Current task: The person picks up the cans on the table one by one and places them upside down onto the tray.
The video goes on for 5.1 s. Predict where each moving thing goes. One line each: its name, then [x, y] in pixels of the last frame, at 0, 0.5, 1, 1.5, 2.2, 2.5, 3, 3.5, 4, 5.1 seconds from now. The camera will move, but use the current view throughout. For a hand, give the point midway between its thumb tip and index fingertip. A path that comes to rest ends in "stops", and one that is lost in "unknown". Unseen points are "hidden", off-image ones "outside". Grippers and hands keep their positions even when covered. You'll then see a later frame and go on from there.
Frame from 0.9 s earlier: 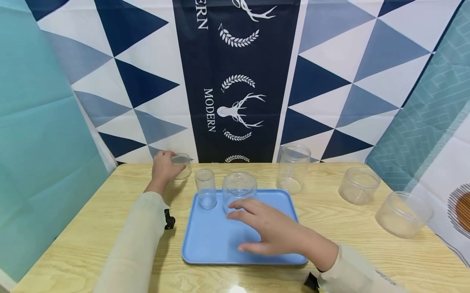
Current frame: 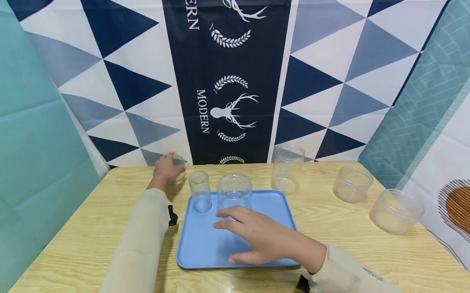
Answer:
short clear plastic jar: [175, 168] [174, 170] [169, 175] [169, 180] [164, 182] [164, 186] [169, 196] [177, 203] [195, 206] [238, 207]
left hand: [186, 159] [187, 163] [183, 172] [181, 173] [175, 179] [175, 183] [178, 192] [187, 199] [202, 204] [240, 205]
right hand: [229, 243] [230, 243] [233, 243] [232, 240] [236, 229] [241, 225] [250, 220] [256, 215] [261, 209] [275, 191]

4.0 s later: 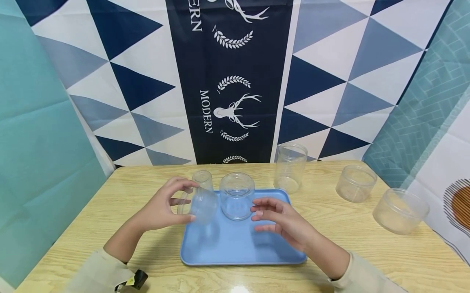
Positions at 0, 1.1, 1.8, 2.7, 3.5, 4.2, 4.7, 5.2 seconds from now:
short clear plastic jar: [198, 204] [240, 205] [258, 205] [274, 200] [295, 190] [298, 187] [290, 187] [281, 195]
left hand: [205, 202] [243, 204] [256, 202] [241, 206] [219, 208] [204, 208] [199, 211] [195, 216]
right hand: [263, 208] [277, 190] [276, 196] [296, 189] [316, 179] [316, 174] [303, 177] [287, 186]

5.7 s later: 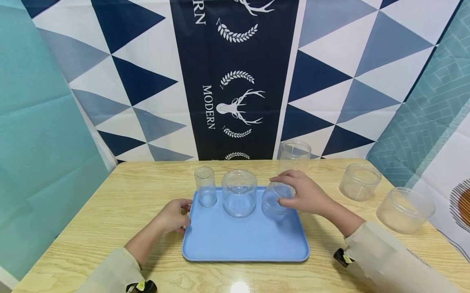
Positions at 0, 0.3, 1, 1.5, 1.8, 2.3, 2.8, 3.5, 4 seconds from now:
left hand: [198, 213] [198, 213] [198, 214] [198, 214] [198, 214] [197, 214] [199, 214] [204, 210] [214, 214]
right hand: [283, 190] [281, 191] [277, 194] [277, 194] [277, 194] [277, 194] [283, 189] [300, 194] [309, 196]

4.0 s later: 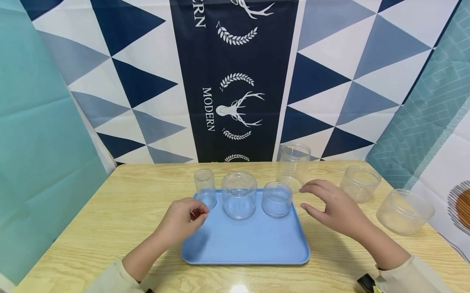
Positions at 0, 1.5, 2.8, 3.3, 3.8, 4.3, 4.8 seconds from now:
tall clear plastic jar: [293, 168] [293, 168] [293, 168] [294, 165] [297, 166] [303, 167] [311, 170]
left hand: [214, 216] [281, 225] [293, 206] [295, 200] [293, 197] [290, 196] [286, 196]
right hand: [309, 198] [328, 182] [299, 151] [292, 152] [294, 154] [305, 153] [313, 154]

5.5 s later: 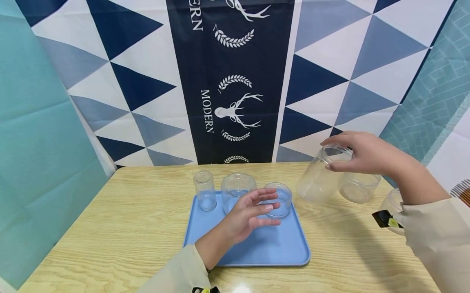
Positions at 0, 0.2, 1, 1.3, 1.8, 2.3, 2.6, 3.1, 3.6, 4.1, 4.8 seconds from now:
tall clear plastic jar: [323, 174] [326, 176] [327, 190] [324, 195] [313, 199] [302, 201] [294, 203] [282, 205] [272, 208] [260, 207] [233, 204]
left hand: [282, 198] [281, 199] [282, 208] [280, 211] [273, 208] [267, 204] [263, 200] [259, 201] [251, 204] [240, 203] [212, 201]
right hand: [332, 157] [335, 158] [342, 169] [340, 173] [332, 180] [324, 186] [320, 189] [312, 192] [306, 196] [303, 197] [309, 204]

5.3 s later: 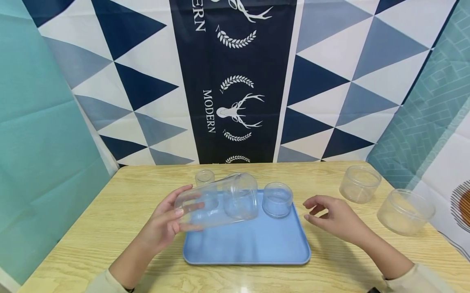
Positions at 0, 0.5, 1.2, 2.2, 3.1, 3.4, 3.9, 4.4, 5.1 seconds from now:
tall clear plastic jar: [217, 203] [201, 197] [190, 199] [195, 216] [201, 221] stops
left hand: [196, 198] [180, 192] [172, 189] [195, 198] [216, 206] [219, 206] [221, 205] [229, 203] [243, 204]
right hand: [312, 213] [309, 222] [307, 230] [308, 231] [307, 231] [307, 230] [307, 231] [306, 228] [309, 208]

